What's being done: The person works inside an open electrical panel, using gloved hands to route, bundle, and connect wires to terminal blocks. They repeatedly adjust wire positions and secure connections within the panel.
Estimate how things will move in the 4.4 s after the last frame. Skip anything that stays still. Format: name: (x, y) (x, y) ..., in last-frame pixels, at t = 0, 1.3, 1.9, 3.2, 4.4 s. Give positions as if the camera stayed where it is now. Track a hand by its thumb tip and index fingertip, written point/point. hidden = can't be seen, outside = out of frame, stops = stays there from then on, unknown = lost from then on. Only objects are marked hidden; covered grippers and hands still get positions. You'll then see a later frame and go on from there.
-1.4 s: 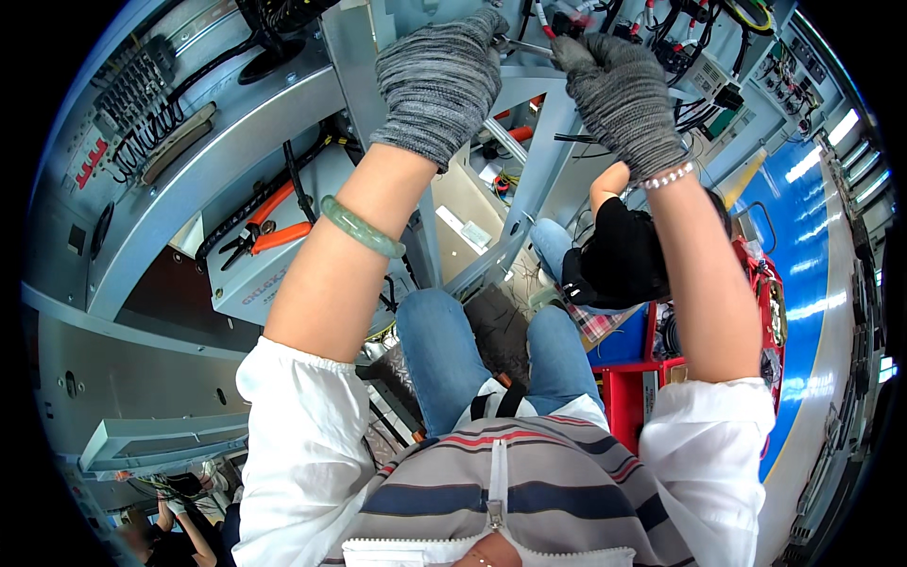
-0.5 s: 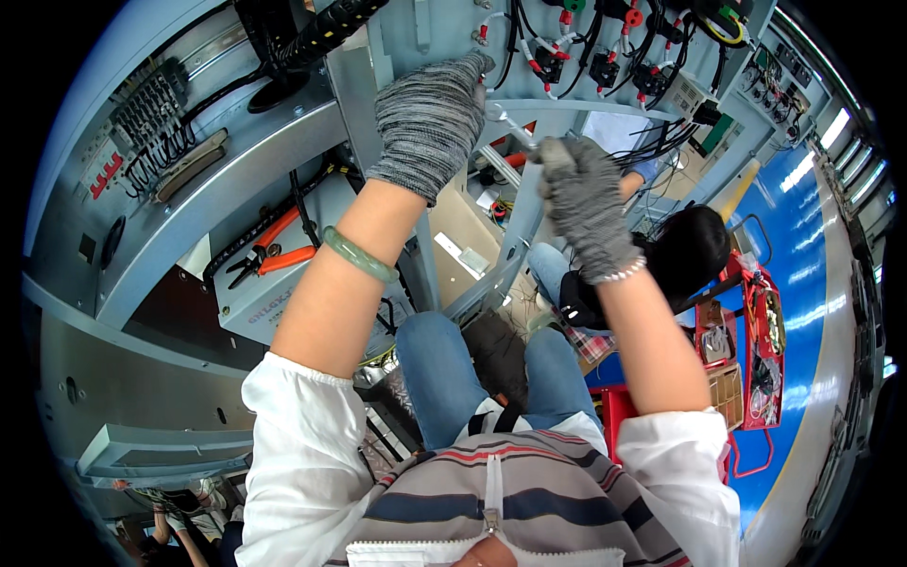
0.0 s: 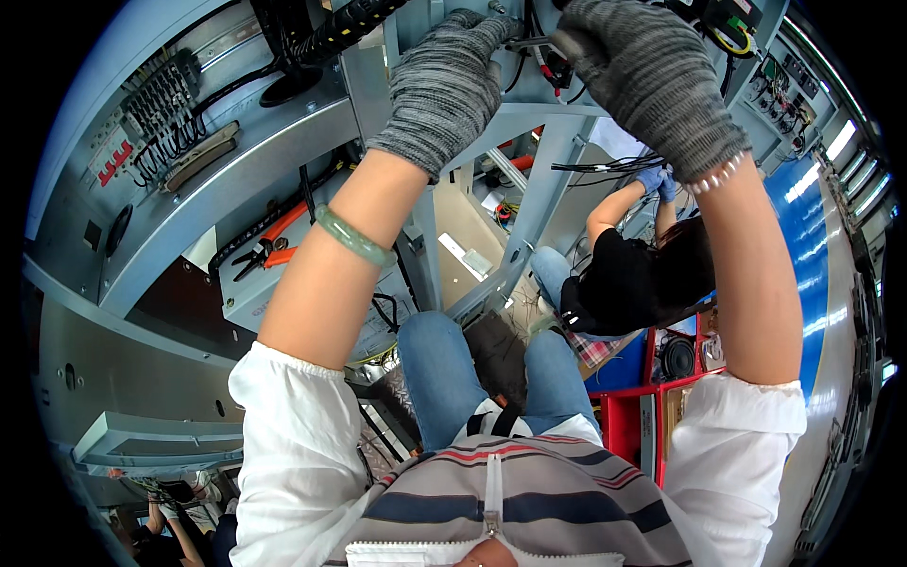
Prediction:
small silver wrench: (536, 43) (540, 56) (534, 90) (550, 60) (514, 37)
right hand: (576, 40)/(597, 43) (557, 53)/(570, 65) (548, 106)/(546, 112) (561, 63)/(578, 61) (554, 35)/(580, 31)

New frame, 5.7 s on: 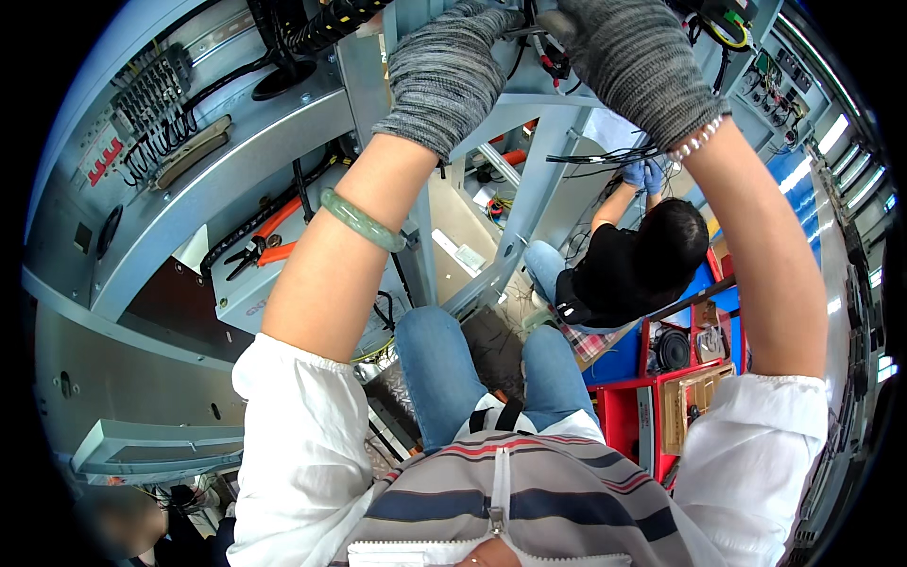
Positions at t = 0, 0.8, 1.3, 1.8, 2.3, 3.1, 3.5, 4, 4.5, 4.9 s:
small silver wrench: (527, 31) (544, 41) (517, 21) (540, 36) (547, 45) (521, 100) (511, 41) (514, 29) outside (538, 25)
left hand: (483, 46)/(506, 22) (488, 50)/(513, 24) (478, 44)/(490, 22) (480, 51)/(512, 24) (483, 46)/(513, 26) (511, 59)/(508, 44) (476, 27)/outside (476, 21)/outside (474, 18)/outside (480, 24)/outside
right hand: (555, 20)/(572, 20) (557, 36)/(587, 40) (561, 20)/(569, 22) (564, 29)/(575, 28) (576, 59)/(593, 67) (532, 124)/(515, 121) (508, 54)/(485, 65) (515, 49)/(504, 58) (575, 16)/(584, 15) (540, 41)/(525, 60)

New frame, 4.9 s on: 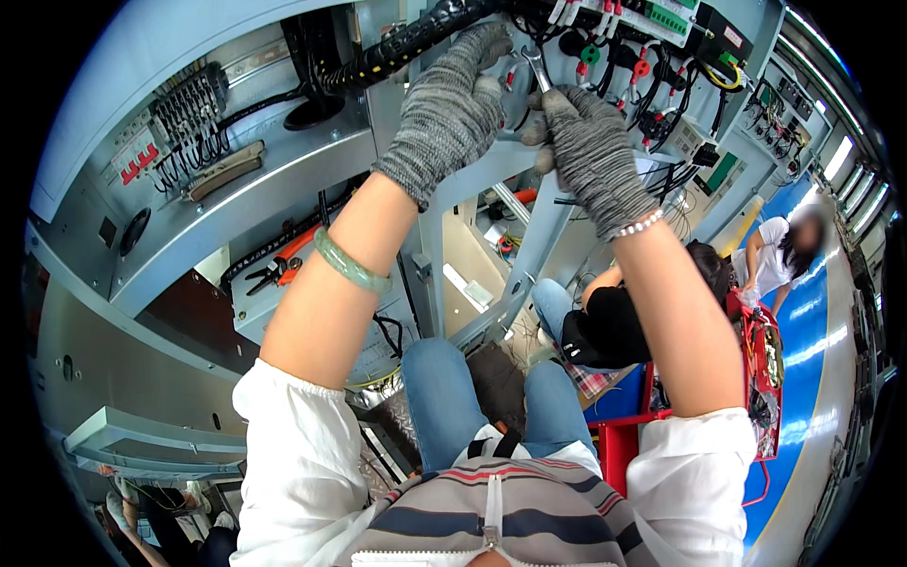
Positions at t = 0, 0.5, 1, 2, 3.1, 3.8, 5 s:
small silver wrench: (543, 78) (520, 95) (501, 94) (537, 85) (531, 64) hidden (524, 58)
left hand: (492, 77)/(501, 36) (486, 79)/(504, 34) (495, 53)/(493, 37) (475, 84)/(485, 44) (491, 89)/(494, 49) (531, 44)/(521, 9) (509, 27)/(517, 10)
right hand: (544, 94)/(532, 111) (520, 108)/(498, 119) (501, 90)/(479, 102) (547, 97)/(533, 113) (556, 83)/(570, 73) (529, 75)/(506, 84) (534, 74)/(509, 81)

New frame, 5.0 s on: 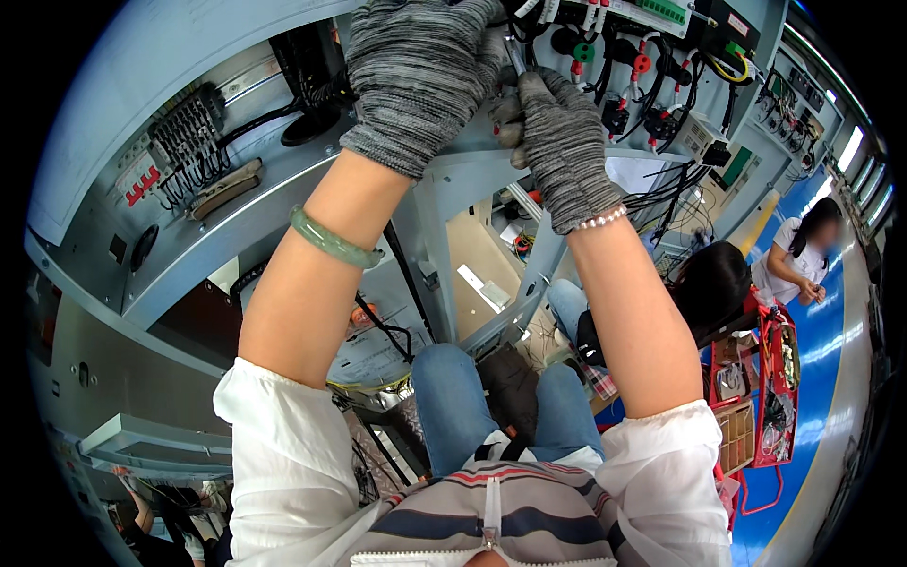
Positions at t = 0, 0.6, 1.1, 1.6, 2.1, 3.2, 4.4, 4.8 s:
small silver wrench: (516, 60) (501, 48) (546, 48) (548, 42) (576, 44) (507, 55) (495, 53) (526, 56)
left hand: (492, 29)/(499, 9) (491, 19)/(494, 6) (488, 21)/(495, 8) (491, 25)/(498, 11) (489, 27)/(499, 13) (489, 26)/(489, 9) stops
right hand: (527, 76)/(503, 84) (484, 66)/(473, 68) (546, 59)/(547, 60) (557, 59)/(566, 48) (597, 59)/(599, 66) (512, 71)/(501, 81) (495, 77)/(477, 87) (539, 70)/(528, 78)

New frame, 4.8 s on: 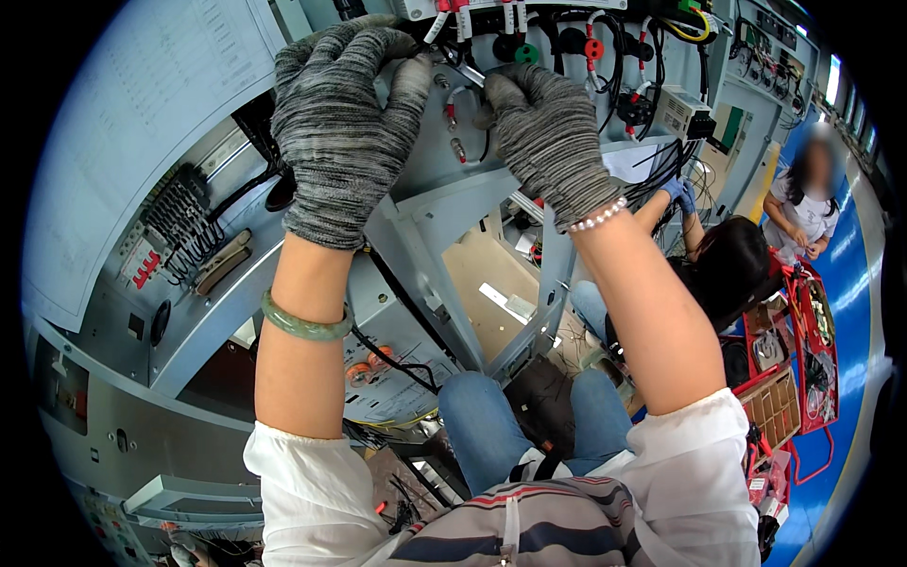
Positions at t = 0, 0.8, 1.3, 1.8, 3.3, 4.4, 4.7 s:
small silver wrench: (472, 74) (428, 79) hidden hidden (470, 181) (276, 220) (276, 220)
left hand: (422, 60)/(405, 43) (415, 62)/(403, 44) (417, 62)/(406, 44) (416, 57)/(409, 43) (408, 68)/(394, 40) (298, 274)/(282, 234) (435, 157)/(435, 119)
right hand: (487, 85)/(481, 96) (429, 106)/(408, 114) (422, 99)/(398, 105) (422, 96)/(402, 102) (503, 194)/(496, 183) (406, 202)/(397, 185) (545, 98)/(545, 76)

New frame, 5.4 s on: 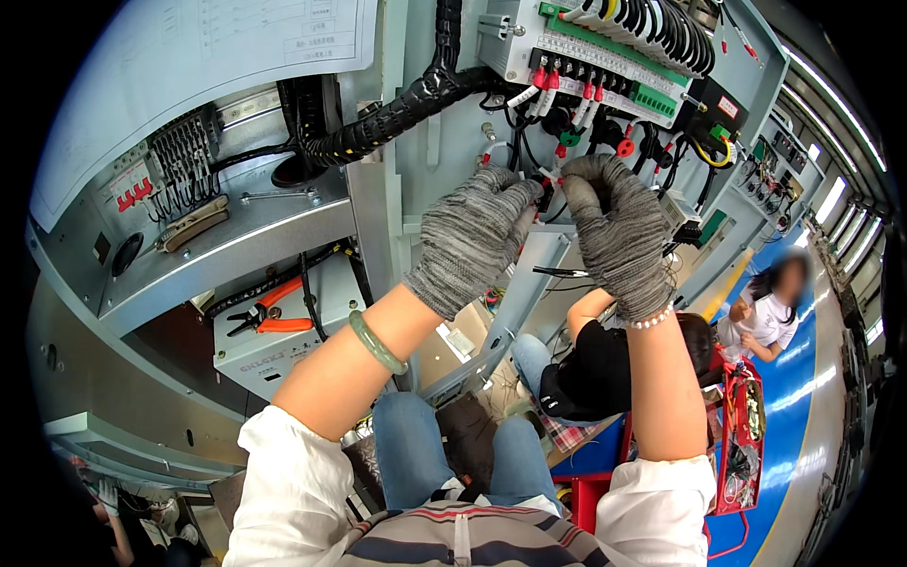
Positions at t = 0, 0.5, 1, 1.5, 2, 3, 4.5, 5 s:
left hand: (529, 213)/(532, 190) (494, 164)/(493, 150) (501, 195)/(507, 175) (497, 191)/(505, 172) (496, 175)/(500, 156) (509, 160)/(519, 138) (536, 203)/(538, 173) (515, 156)/(506, 152)
right hand: (569, 183)/(568, 175) (561, 192)/(554, 178) (565, 165)/(559, 156) (549, 170)/(551, 146) (535, 185)/(527, 159) (514, 143)/(529, 119) (576, 169)/(554, 162) (517, 171)/(517, 144)

